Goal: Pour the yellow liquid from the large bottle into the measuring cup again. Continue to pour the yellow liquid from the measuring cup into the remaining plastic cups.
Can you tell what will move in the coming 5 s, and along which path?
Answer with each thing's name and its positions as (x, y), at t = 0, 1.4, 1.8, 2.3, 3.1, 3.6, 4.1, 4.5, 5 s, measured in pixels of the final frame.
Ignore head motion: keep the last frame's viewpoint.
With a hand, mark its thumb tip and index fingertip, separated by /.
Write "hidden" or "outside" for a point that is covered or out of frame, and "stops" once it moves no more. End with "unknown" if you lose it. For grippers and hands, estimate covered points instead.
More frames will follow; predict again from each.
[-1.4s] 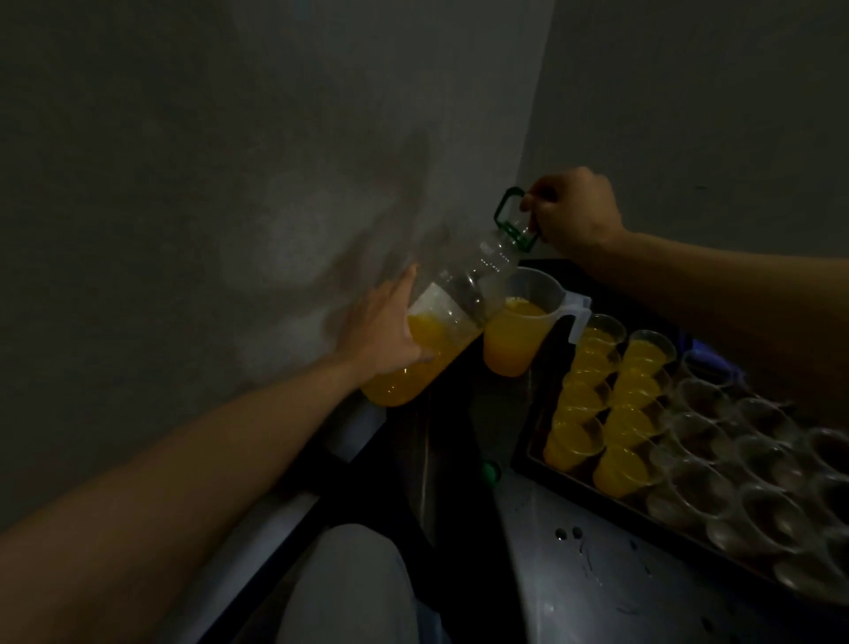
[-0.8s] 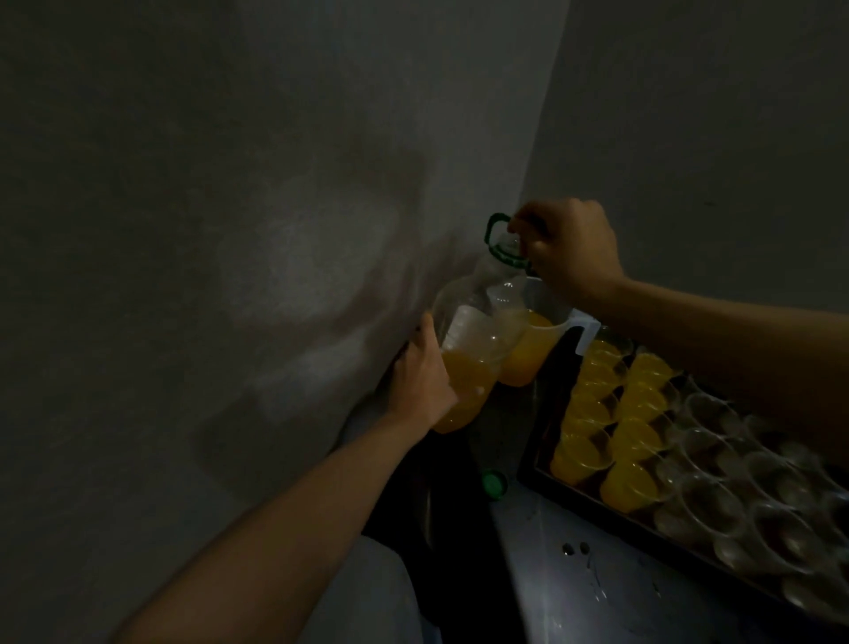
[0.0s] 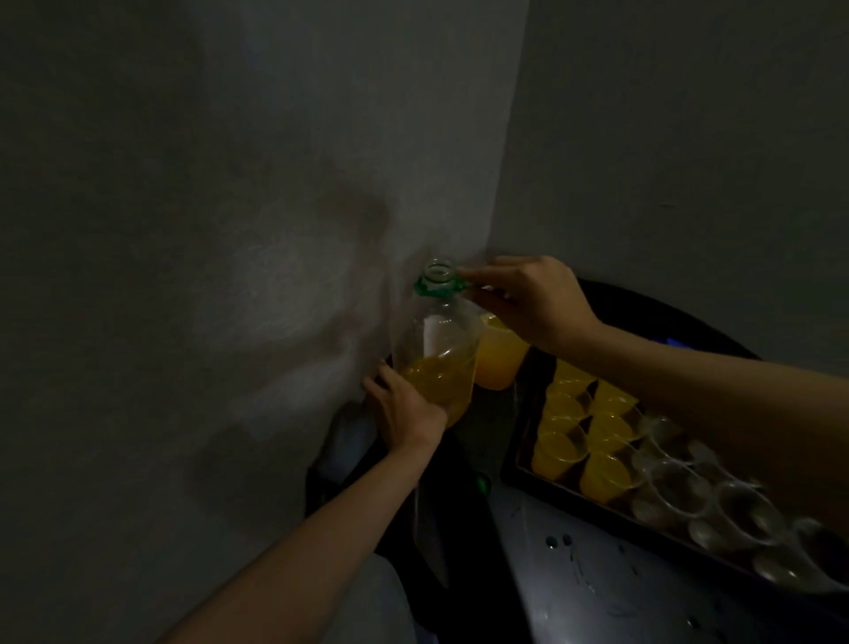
clear plastic measuring cup: (501, 344) (503, 322) (505, 321) (519, 297) (693, 313) outside outside outside outside
left hand: (456, 410)/(378, 360) (541, 359)/(472, 321) (537, 358)/(472, 320) (541, 340)/(479, 292) (731, 378)/(645, 279) outside/(791, 329) outside/(807, 363) outside/(805, 364) outside/(795, 355)
right hand: (468, 288)/(456, 266) (546, 299)/(545, 321) (547, 297)/(545, 318) (564, 269)/(561, 295) (787, 243)/(777, 286) outside outside outside outside

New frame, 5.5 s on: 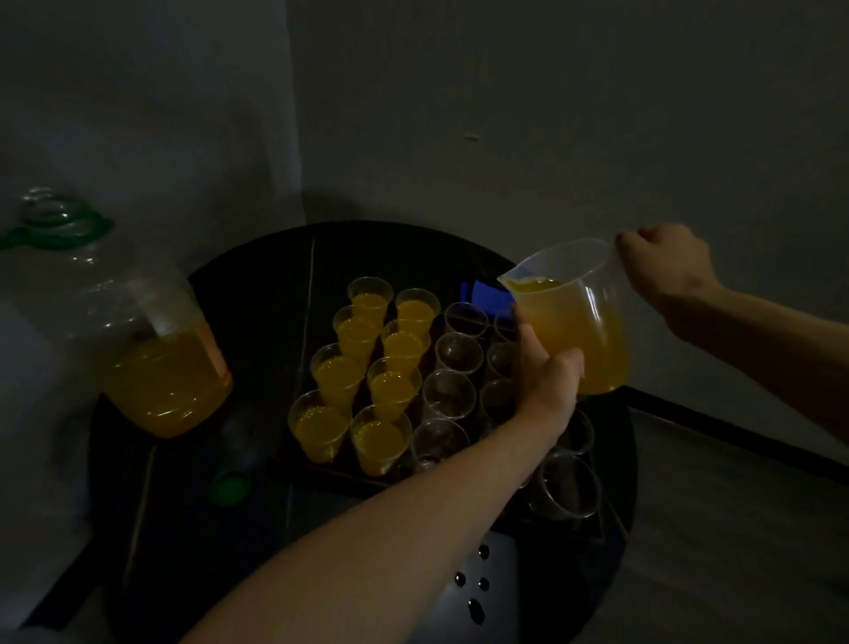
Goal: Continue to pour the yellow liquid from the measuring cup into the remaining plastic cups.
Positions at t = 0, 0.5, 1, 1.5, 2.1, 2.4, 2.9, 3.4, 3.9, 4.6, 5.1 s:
left hand: (581, 370)/(526, 297) (574, 374)/(518, 305) (574, 375)/(520, 308) (585, 370)/(526, 303) (578, 371)/(520, 304) (577, 372)/(520, 307) (577, 370)/(521, 308) (573, 372)/(519, 311) (575, 374)/(519, 313) (573, 376)/(523, 312) (577, 377)/(527, 311)

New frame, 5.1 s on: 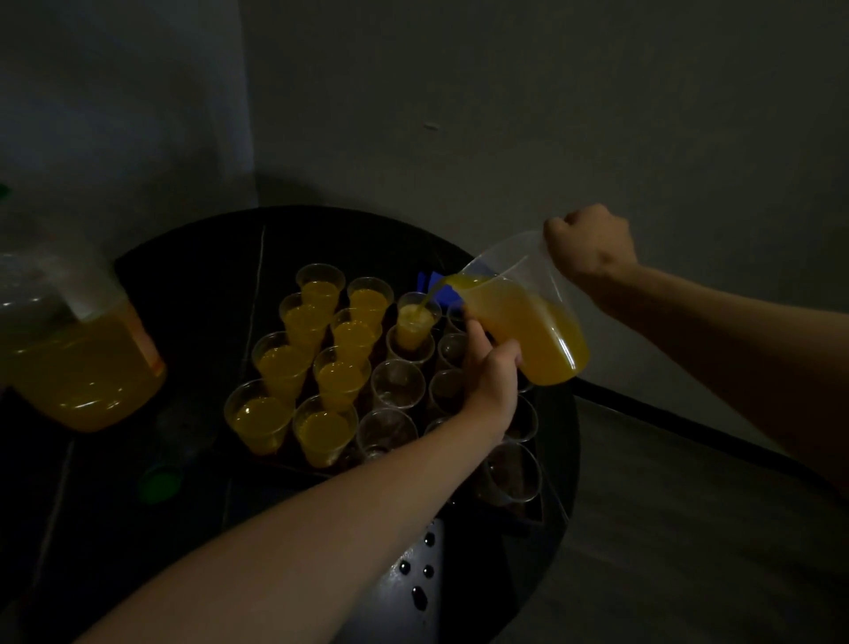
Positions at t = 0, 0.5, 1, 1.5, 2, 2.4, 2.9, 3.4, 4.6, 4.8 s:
clear plastic measuring cup: (523, 309) (517, 308) (509, 299) (513, 329) (512, 342) (513, 346) (520, 349) stops
left hand: (521, 357)/(479, 296) (518, 355)/(473, 295) (510, 351)/(455, 283) (503, 381)/(457, 313) (492, 395)/(454, 322) (492, 398)/(452, 329) (499, 403)/(463, 333) stops
right hand: (557, 217)/(558, 250) (567, 218)/(565, 252) (572, 208)/(565, 248) (571, 228)/(565, 269) (555, 235)/(555, 275) (551, 240)/(554, 276) (552, 244)/(556, 282) (554, 240)/(556, 276) (548, 242)/(554, 281) (548, 244)/(552, 282)

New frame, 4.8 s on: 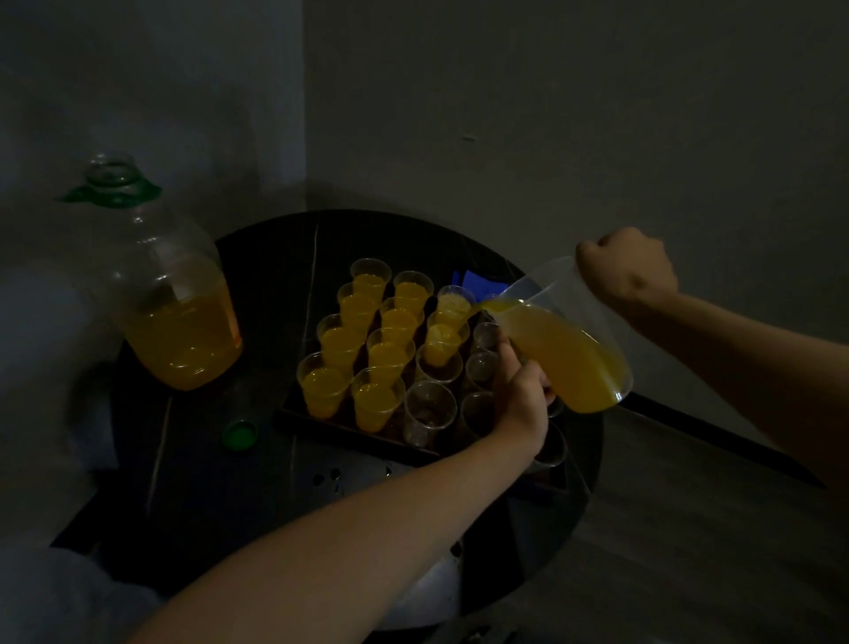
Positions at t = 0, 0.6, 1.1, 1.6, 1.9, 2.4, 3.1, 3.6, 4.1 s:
clear plastic measuring cup: (562, 335) (563, 330) (548, 326) (548, 348) (549, 357) (560, 365) stops
left hand: (541, 375)/(510, 319) (541, 373)/(510, 317) (539, 364)/(497, 307) (539, 394)/(496, 328) (530, 405)/(495, 342) (540, 413)/(503, 352) (541, 413)/(507, 355) (541, 411)/(506, 357) (537, 407)/(507, 360)
right hand: (590, 241)/(593, 275) (590, 236)/(595, 270) (600, 238)/(601, 276) (590, 250)/(592, 292) (579, 257)/(583, 295) (580, 260)/(584, 299) (584, 263)/(593, 302) (583, 264)/(593, 301) (577, 266)/(584, 302)

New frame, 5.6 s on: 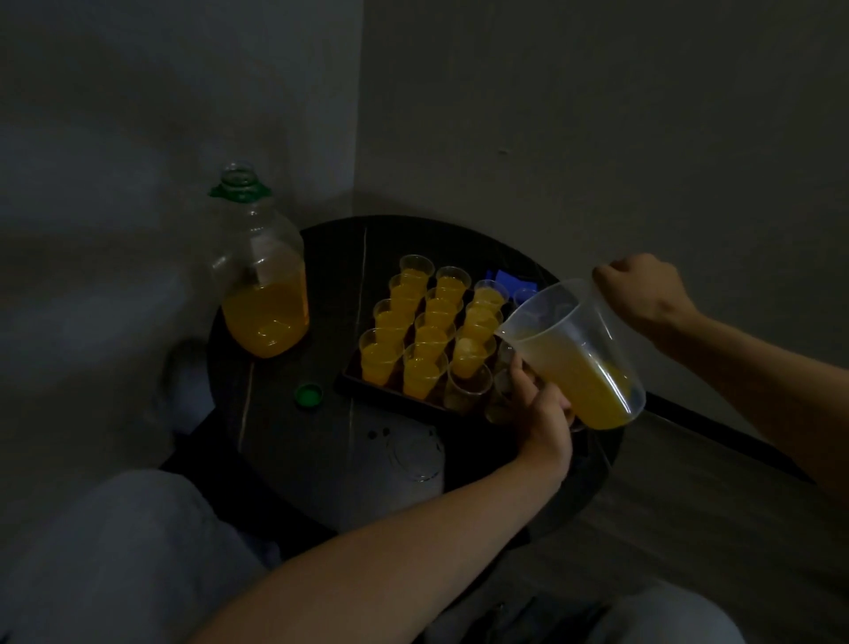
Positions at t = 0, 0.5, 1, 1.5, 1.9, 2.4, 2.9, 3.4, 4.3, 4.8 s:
clear plastic measuring cup: (574, 352) (577, 367) (582, 371) (583, 371) (590, 371) (591, 372) (588, 372) (576, 355) (639, 299) (630, 297)
left hand: (563, 399)/(525, 343) (560, 416)/(526, 360) (557, 410)/(528, 370) (559, 410)/(531, 370) (561, 406)/(535, 373) (565, 407)/(538, 373) (562, 408)/(535, 374) (576, 399)/(529, 342) (614, 335)/(598, 293) (606, 329)/(592, 291)
right hand: (601, 266)/(608, 301) (592, 279)/(595, 309) (590, 282)/(600, 310) (591, 280)/(600, 311) (593, 280)/(604, 311) (598, 283)/(608, 311) (591, 285)/(601, 314) (614, 273)/(617, 306) (704, 240)/(695, 269) (681, 236)/(674, 265)

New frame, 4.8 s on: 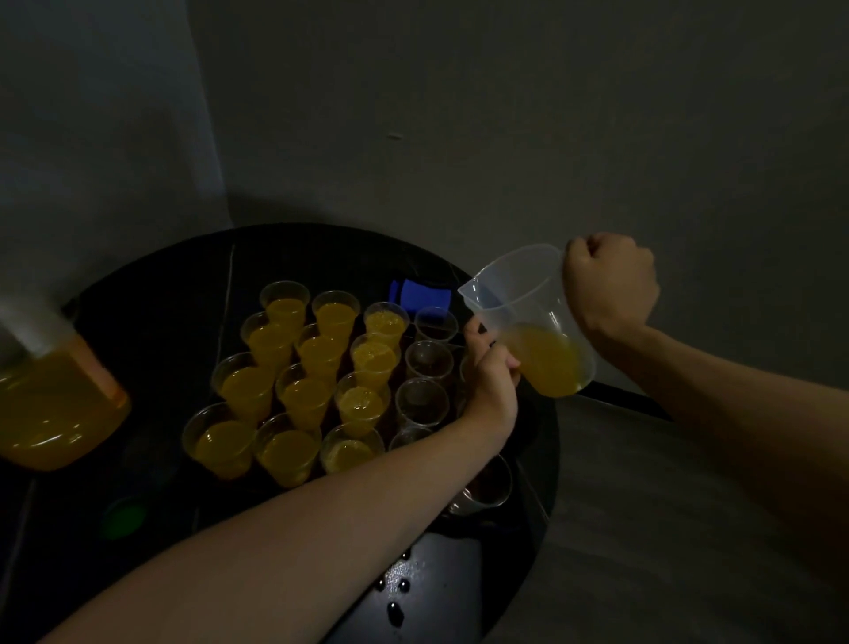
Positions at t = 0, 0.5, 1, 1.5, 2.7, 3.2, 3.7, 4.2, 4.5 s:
left hand: (510, 363)/(491, 312) (504, 360)/(490, 321) (506, 362)/(491, 329) (503, 361)/(496, 338) (499, 362)/(504, 337) (500, 361)/(503, 331) (498, 357)/(502, 327) (497, 359)/(497, 325) (489, 357)/(487, 317)
right hand: (583, 238)/(580, 273) (561, 240)/(560, 276) (536, 240)/(542, 276) (531, 244)/(541, 278) (528, 239)/(540, 270) (529, 235)/(542, 265) (531, 231)/(544, 258) (535, 233)/(545, 262) (551, 236)/(561, 263)

